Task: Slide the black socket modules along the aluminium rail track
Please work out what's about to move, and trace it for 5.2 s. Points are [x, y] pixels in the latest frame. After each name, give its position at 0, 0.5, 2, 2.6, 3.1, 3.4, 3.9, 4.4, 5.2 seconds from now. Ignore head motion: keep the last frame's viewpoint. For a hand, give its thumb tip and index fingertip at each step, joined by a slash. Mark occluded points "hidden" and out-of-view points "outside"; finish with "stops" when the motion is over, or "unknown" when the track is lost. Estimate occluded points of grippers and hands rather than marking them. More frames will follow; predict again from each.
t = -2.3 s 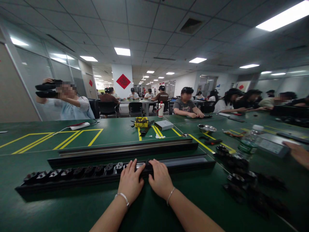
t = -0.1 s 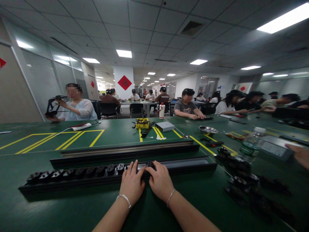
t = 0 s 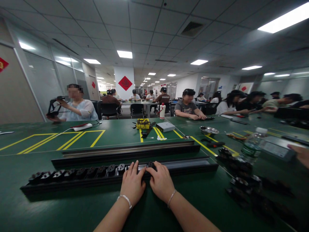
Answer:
right hand: [153, 178]/[147, 170] [154, 177]/[147, 170] [153, 175]/[149, 170] [152, 167]/[153, 162] [153, 167]/[153, 162] [153, 167]/[153, 161] stops

